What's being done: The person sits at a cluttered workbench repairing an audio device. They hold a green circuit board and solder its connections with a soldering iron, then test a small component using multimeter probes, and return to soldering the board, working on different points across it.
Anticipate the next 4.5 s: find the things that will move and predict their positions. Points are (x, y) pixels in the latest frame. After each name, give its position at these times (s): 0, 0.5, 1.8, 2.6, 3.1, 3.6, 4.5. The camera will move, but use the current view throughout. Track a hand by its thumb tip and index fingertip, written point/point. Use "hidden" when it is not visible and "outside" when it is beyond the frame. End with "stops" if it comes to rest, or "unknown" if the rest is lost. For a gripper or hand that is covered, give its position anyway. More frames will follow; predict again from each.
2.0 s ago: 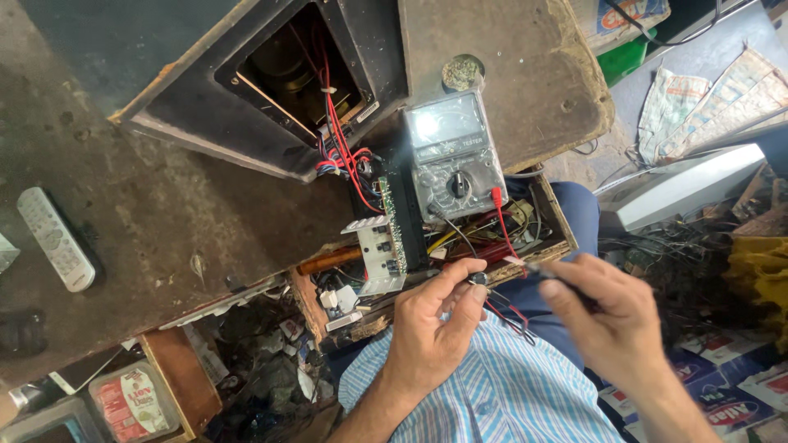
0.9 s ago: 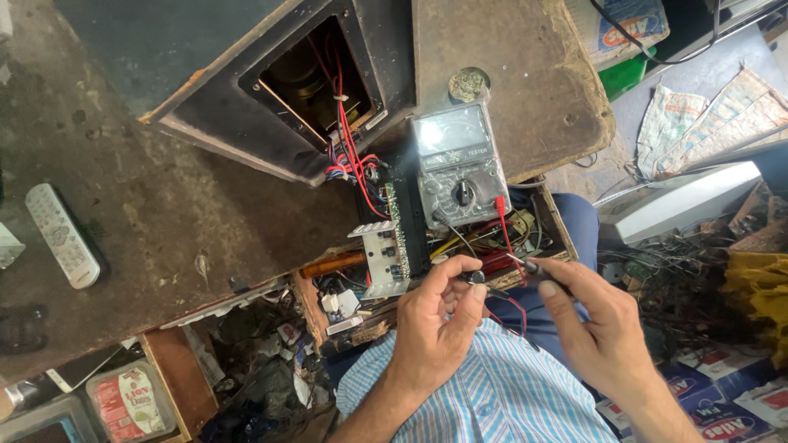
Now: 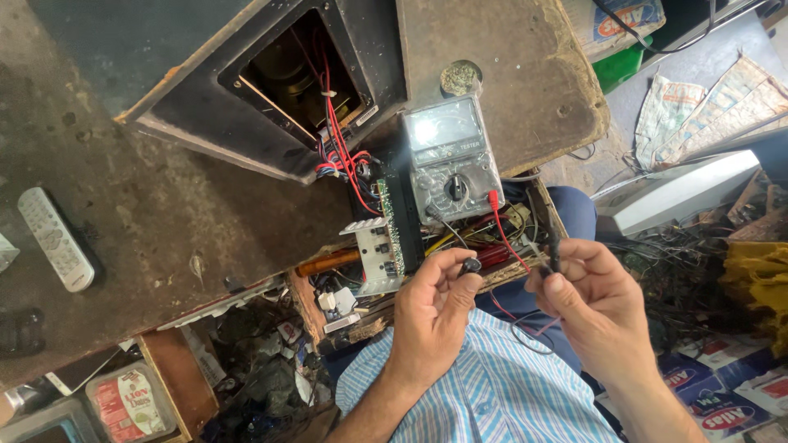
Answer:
small black capacitor: (472, 265) (489, 261) (481, 270) stops
pair of multimeter probes: (553, 261) (542, 279) (532, 282) (529, 285) (565, 266) (527, 270) (522, 277)
left hand: (479, 279)/(473, 256) (492, 275)/(492, 248) (481, 280)/(484, 256) stops
right hand: (553, 278)/(551, 251) (533, 295)/(532, 273) (529, 286)/(531, 263) (535, 298)/(537, 277) (551, 263)/(541, 237) (520, 275)/(512, 251) (523, 288)/(511, 264)

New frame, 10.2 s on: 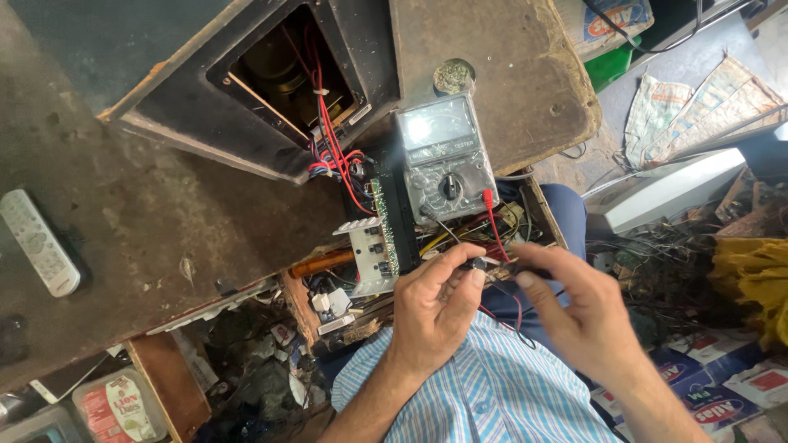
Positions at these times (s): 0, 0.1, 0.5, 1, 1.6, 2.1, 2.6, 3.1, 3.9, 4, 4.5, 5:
small black capacitor: (477, 263) (476, 259) (480, 260) (477, 257) (480, 263) (489, 271) (491, 272) (493, 276) stops
pair of multimeter probes: (532, 269) (545, 262) (504, 304) (547, 282) (535, 279) (563, 271) (533, 277) (521, 287) stops
left hand: (476, 274)/(479, 250) (477, 270)/(479, 246) (480, 272)/(482, 245) (478, 271)/(480, 243) (482, 275)/(483, 247) (491, 284)/(492, 253) (491, 284)/(493, 255) (495, 289)/(498, 260) stops
right hand: (525, 282)/(519, 253) (535, 269)/(528, 246) (505, 316)/(494, 303) (533, 297)/(530, 273) (521, 288)/(519, 268) (550, 274)/(550, 257) (524, 285)/(519, 266) (525, 298)/(519, 277) stops

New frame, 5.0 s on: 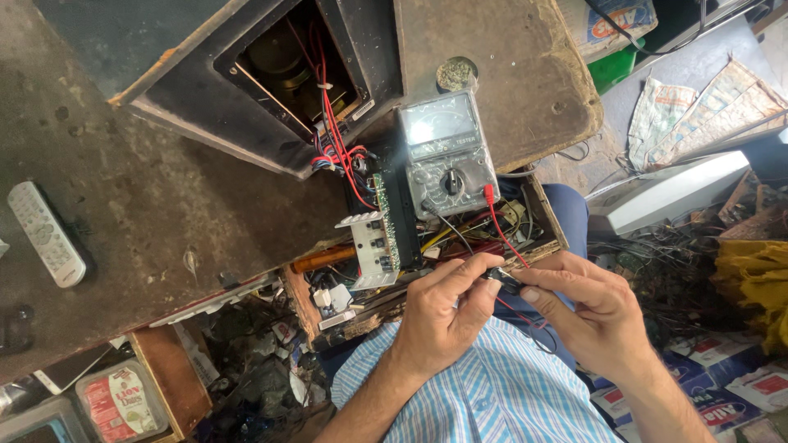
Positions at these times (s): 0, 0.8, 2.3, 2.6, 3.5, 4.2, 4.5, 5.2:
small black capacitor: (494, 273) (494, 271) (493, 266) (484, 256) (478, 261) stops
pair of multimeter probes: (522, 285) (522, 285) (528, 280) (524, 279) (508, 277) stops
left hand: (494, 285)/(498, 256) (495, 284)/(498, 255) (492, 277)/(495, 251) (486, 268)/(486, 244) (484, 273)/(477, 247) stops
right hand: (525, 295)/(520, 274) (526, 295)/(519, 272) (522, 291)/(519, 274) (524, 289)/(525, 271) (511, 282)/(511, 267) stops

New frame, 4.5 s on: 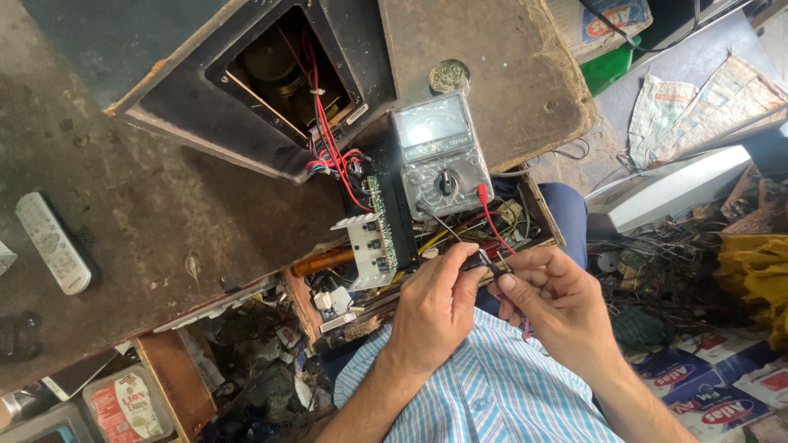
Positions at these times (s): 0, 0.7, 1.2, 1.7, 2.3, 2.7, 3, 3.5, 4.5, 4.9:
small black capacitor: (473, 260) (475, 259) (479, 256) (486, 260) (486, 261) (483, 264) (484, 267) stops
pair of multimeter probes: (505, 276) (506, 275) (523, 269) (518, 278) (519, 283) (531, 274) (520, 277) stops
left hand: (478, 269)/(474, 244) (481, 271)/(474, 242) (480, 268)/(480, 249) (480, 269)/(490, 247) (488, 276)/(492, 247) (485, 273)/(490, 253) (485, 278)/(491, 255) (487, 282)/(491, 260) stops
right hand: (508, 281)/(508, 267) (511, 279)/(509, 265) (526, 275)/(526, 259) (516, 286)/(517, 272) (514, 291)/(515, 277) (518, 283)/(515, 265) (509, 287)/(507, 270) (511, 293)/(506, 274) stops

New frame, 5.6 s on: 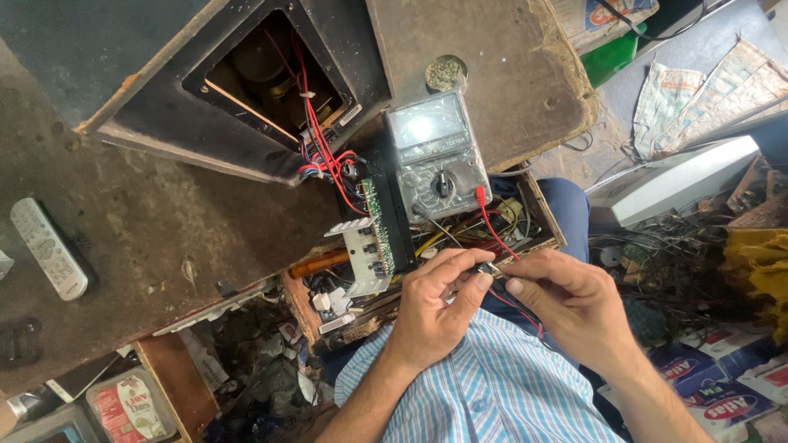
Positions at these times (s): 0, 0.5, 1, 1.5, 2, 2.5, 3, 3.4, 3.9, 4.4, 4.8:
pair of multimeter probes: (518, 279) (529, 293) (569, 275) (543, 276) (533, 287) (523, 291) (519, 296) (518, 296) (518, 296) (518, 296) (539, 295)
left hand: (488, 278)/(491, 256) (482, 273)/(484, 251) (476, 275)/(475, 247) (476, 286)/(482, 263) stops
right hand: (513, 290)/(508, 274) (497, 321)/(508, 279) (535, 282)/(532, 271) (520, 286)/(514, 278) (517, 290)/(510, 268) (515, 294)/(509, 277) (515, 300)/(510, 290) (514, 301)/(511, 292) (513, 300)/(510, 291) (513, 301)/(510, 290) (526, 294)/(519, 282)

